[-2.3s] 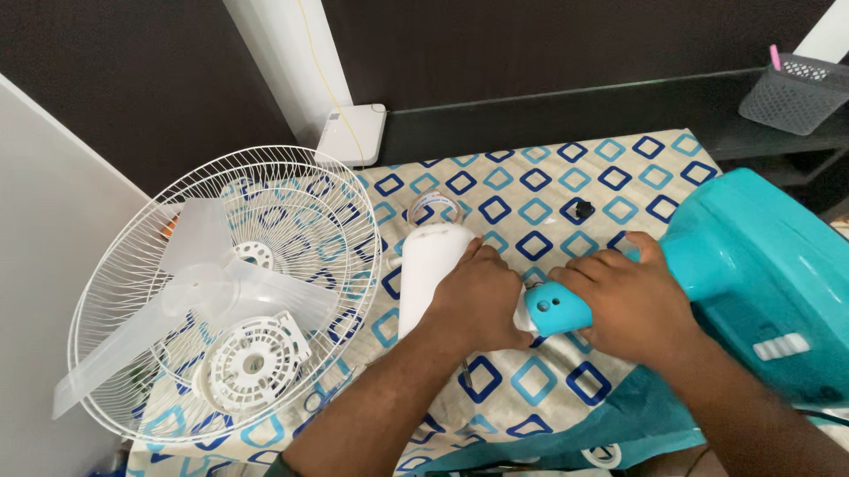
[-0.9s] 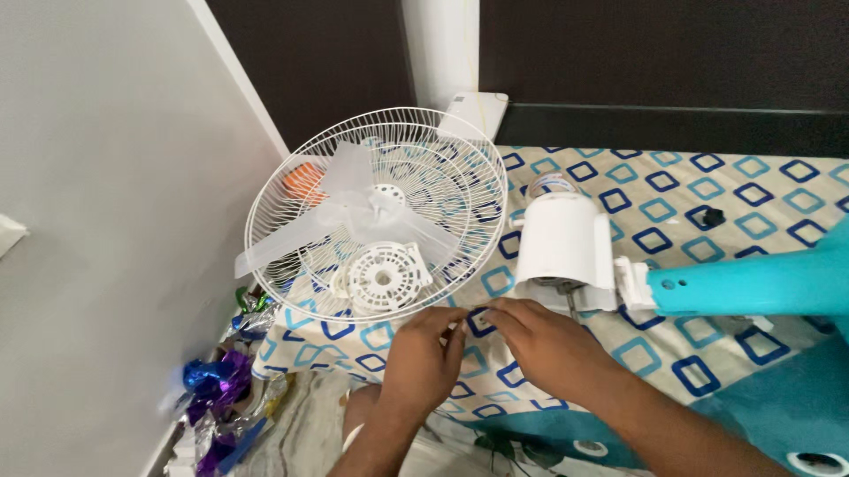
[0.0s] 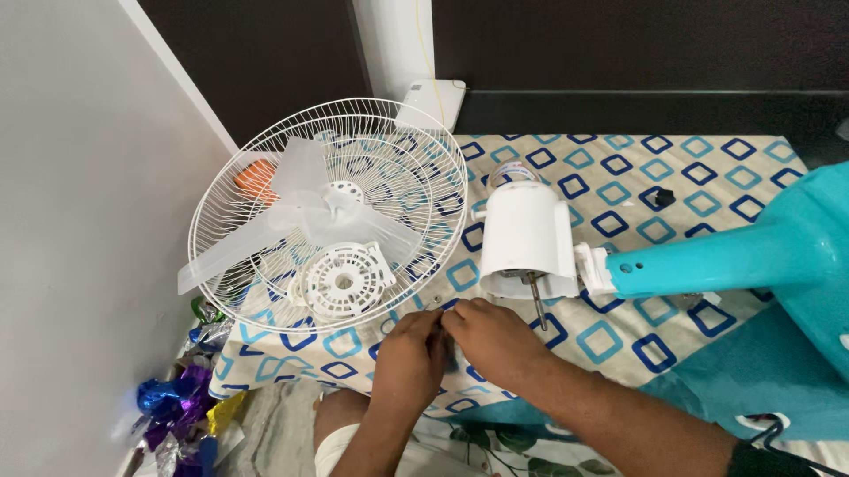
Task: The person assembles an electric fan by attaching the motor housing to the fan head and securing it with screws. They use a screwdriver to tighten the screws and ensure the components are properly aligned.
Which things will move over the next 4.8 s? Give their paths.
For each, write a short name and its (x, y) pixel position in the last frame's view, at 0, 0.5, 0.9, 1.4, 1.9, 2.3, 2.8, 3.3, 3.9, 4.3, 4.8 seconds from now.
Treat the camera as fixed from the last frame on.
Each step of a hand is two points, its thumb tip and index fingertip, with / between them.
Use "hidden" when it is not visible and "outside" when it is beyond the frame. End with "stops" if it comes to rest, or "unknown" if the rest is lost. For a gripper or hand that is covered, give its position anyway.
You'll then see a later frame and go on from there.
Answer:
metal bolt: hidden hidden (656, 278) (639, 259) (643, 258) (656, 305) (619, 309) (621, 308) (610, 305) hidden hidden
left hand: (441, 332)/(443, 309) (443, 311)/(441, 309) (441, 314)/(441, 304) (450, 308)/(449, 304) (543, 333)/(546, 326) (619, 274)/(621, 260) (623, 249)/(624, 243) (616, 249)/(619, 240) (619, 268)/(626, 262) (620, 274)/(626, 270) (621, 274)/(623, 269)
right hand: (471, 345)/(454, 328) (508, 385)/(509, 368) (659, 273)/(673, 262) (637, 256)/(652, 252) (647, 255)/(661, 246) (673, 302)/(668, 289) (620, 311)/(605, 311) (619, 312)/(611, 314) (614, 314)/(607, 311) (613, 306)/(611, 304) (614, 298)/(626, 274)

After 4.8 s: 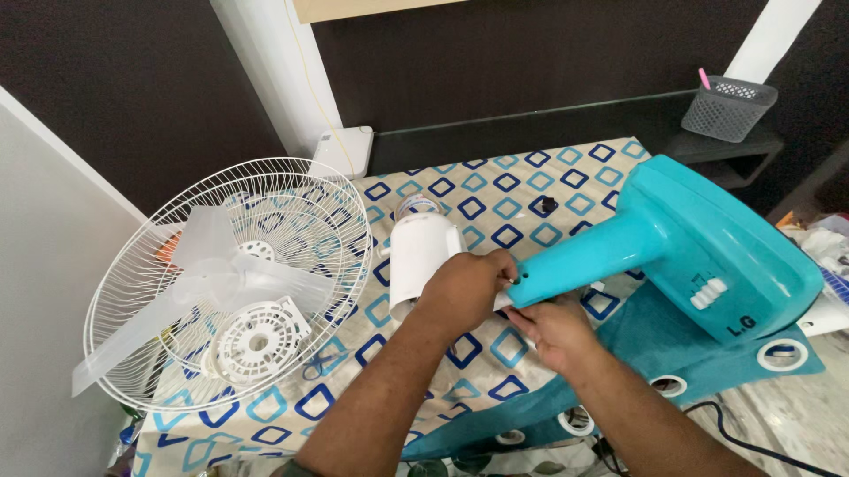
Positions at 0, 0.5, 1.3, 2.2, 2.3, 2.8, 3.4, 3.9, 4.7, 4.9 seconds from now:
turquoise fan stand: (666, 238) (666, 238) (666, 238) (666, 238) (666, 238) (666, 238) (650, 240) (648, 241) (657, 238) (657, 238)
left hand: (508, 283)/(509, 278) (506, 276)/(508, 277) (508, 296)/(509, 291) (496, 300)/(515, 275) (503, 299)/(515, 273) (488, 316)/(492, 291) (341, 394)/(331, 363) (385, 394)/(370, 357) (443, 395)/(439, 377) (513, 396)/(506, 356)
right hand: (521, 303)/(527, 279) (521, 301)/(523, 286) (524, 300)/(525, 285) (527, 302)/(524, 284) (527, 302)/(524, 285) (531, 306)/(523, 290) (534, 276)/(525, 282) (521, 286)/(526, 283) (549, 295)/(531, 296) (552, 299)/(534, 297)

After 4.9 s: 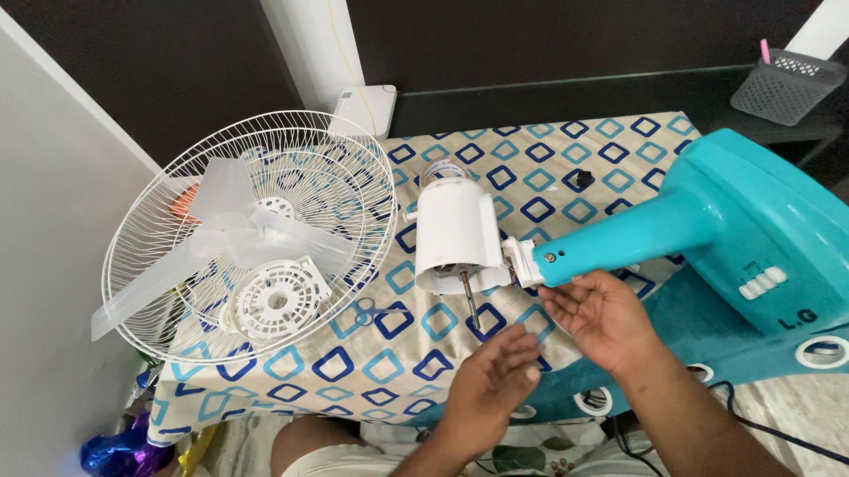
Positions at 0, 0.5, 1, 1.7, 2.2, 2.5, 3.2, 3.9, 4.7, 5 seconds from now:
left hand: (536, 374)/(529, 333) (533, 299)/(539, 289) (533, 277)/(542, 290) (533, 275)/(546, 286) (531, 271)/(546, 284) (530, 273)/(541, 280) (528, 270)/(542, 284) (525, 270)/(539, 287) (528, 267)/(544, 278) (526, 268)/(536, 282)
right hand: (579, 279)/(560, 275) (570, 281)/(560, 278) (563, 281)/(561, 277) (564, 280)/(573, 279) (546, 274)/(564, 230) (538, 268)/(552, 258) (542, 278)/(552, 251) (545, 278)/(559, 244) (547, 279)/(548, 237) (546, 278)/(550, 237)

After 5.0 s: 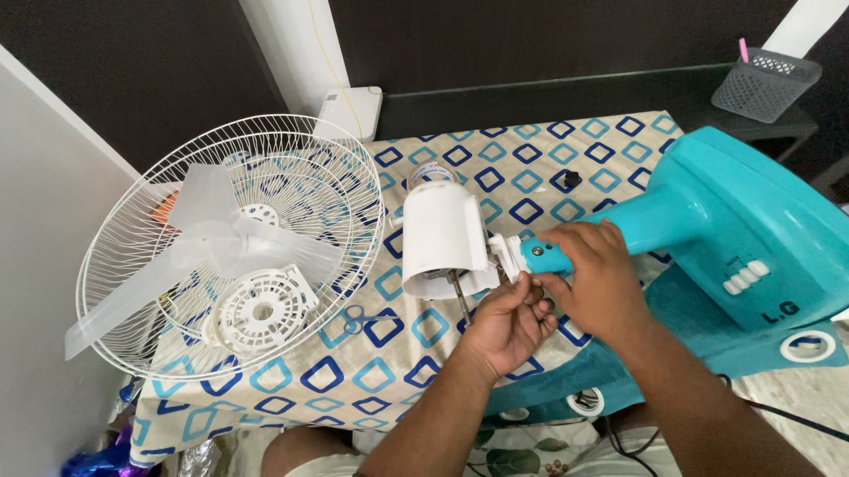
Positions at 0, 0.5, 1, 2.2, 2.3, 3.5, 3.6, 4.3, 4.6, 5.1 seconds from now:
white motor housing: (443, 240) (443, 240) (443, 240) (443, 240) (443, 240) (443, 240) (443, 240) (435, 219) (423, 219) (424, 218)
white-headed wing screw: hidden hidden hidden hidden hidden (621, 269) (622, 270) (613, 279) (608, 257) (565, 229)
left hand: (520, 271)/(530, 285) (520, 272)/(533, 283) (519, 274)/(531, 284) (518, 270)/(534, 283) (517, 270)/(535, 283) (544, 291)/(545, 286) (555, 303)/(551, 289) (523, 285)/(521, 214) (522, 289)/(526, 231) (521, 290)/(526, 248)
right hand: (541, 281)/(544, 240) (541, 282)/(540, 256) (537, 280)/(546, 234) (540, 277)/(549, 237) (541, 278)/(542, 246) (625, 274)/(636, 268) (633, 273)/(638, 264) (613, 289)/(620, 268) (607, 268)/(617, 248) (571, 238)/(572, 220)

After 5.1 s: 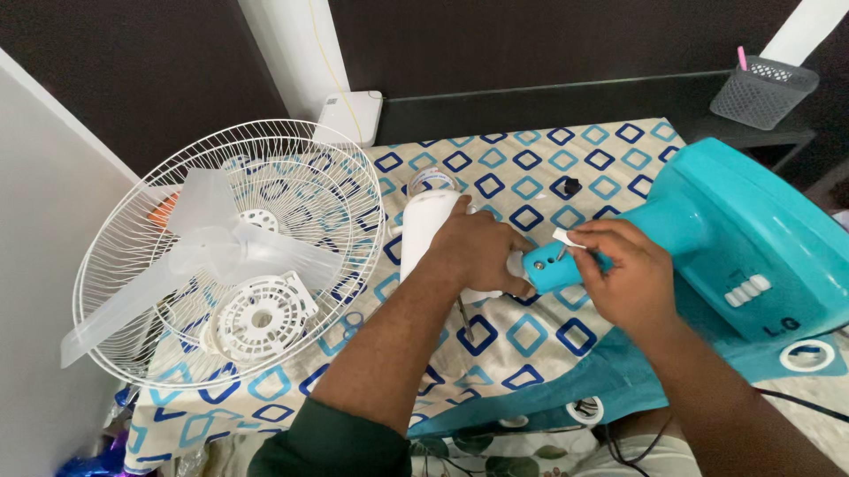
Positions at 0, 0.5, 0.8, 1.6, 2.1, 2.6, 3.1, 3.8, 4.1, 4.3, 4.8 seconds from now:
white motor housing: (424, 228) (425, 226) (429, 225) (430, 225) (432, 225) (441, 246) stops
white-headed wing screw: (566, 241) (551, 245) (540, 247) (544, 252) (552, 257) (553, 255) (541, 244) (472, 351) (390, 358) (372, 352) (392, 344)
left hand: (522, 303)/(527, 259) (523, 302)/(529, 257) (526, 302)/(526, 254) (537, 270)/(551, 247) (532, 251)/(555, 242) (540, 252)/(554, 241) (526, 247)/(524, 238) (463, 357)/(462, 352) (390, 367)/(397, 363) (374, 363)/(386, 362) (388, 353)/(400, 355)
right hand: (572, 250)/(574, 233) (560, 257)/(560, 244) (552, 260)/(552, 252) (547, 264)/(556, 259) (645, 266)/(647, 270) (631, 280)/(637, 270) (609, 294)/(589, 281) (605, 299)/(602, 289) (604, 310)/(614, 292) (617, 303)/(619, 291) (681, 291)/(670, 280)

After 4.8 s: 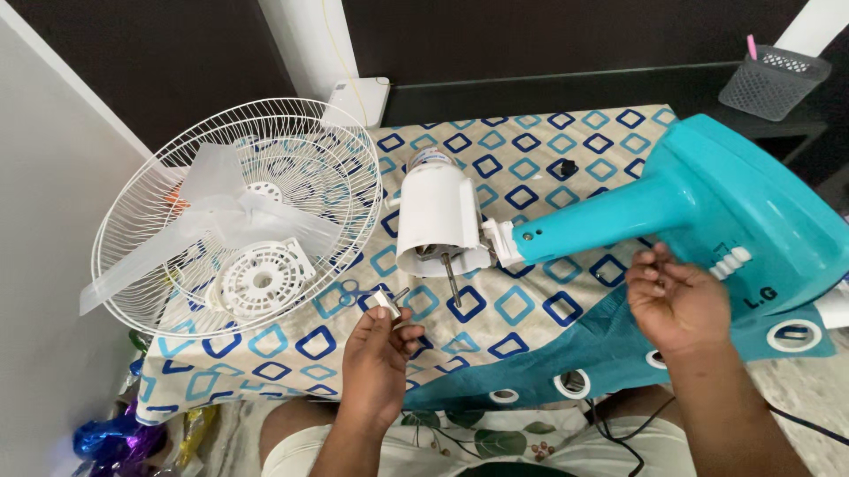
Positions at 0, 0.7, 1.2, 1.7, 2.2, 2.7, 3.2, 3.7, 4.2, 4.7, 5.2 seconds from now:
white-headed wing screw: (387, 303) (370, 305) (345, 350) (310, 346) (315, 333) (317, 327) (336, 331) (469, 303) (629, 266) hidden hidden
left hand: (383, 311)/(394, 314) (365, 312)/(380, 315) (329, 349)/(356, 354) (296, 349)/(320, 333) (300, 336)/(326, 321) (302, 332)/(331, 313) (324, 333)/(348, 329) (460, 314)/(461, 315) (521, 256)/(541, 257) (515, 239)/(546, 243) (518, 240)/(547, 245)
right hand: (670, 263)/(660, 253) (607, 277)/(614, 272) (459, 306)/(459, 318) (369, 307)/(357, 296) (375, 316)/(358, 305) (376, 304)/(355, 293) (375, 313)/(354, 295) (479, 316)/(468, 291) (652, 253)/(637, 249) (557, 250)/(553, 225) (542, 256)/(534, 231)

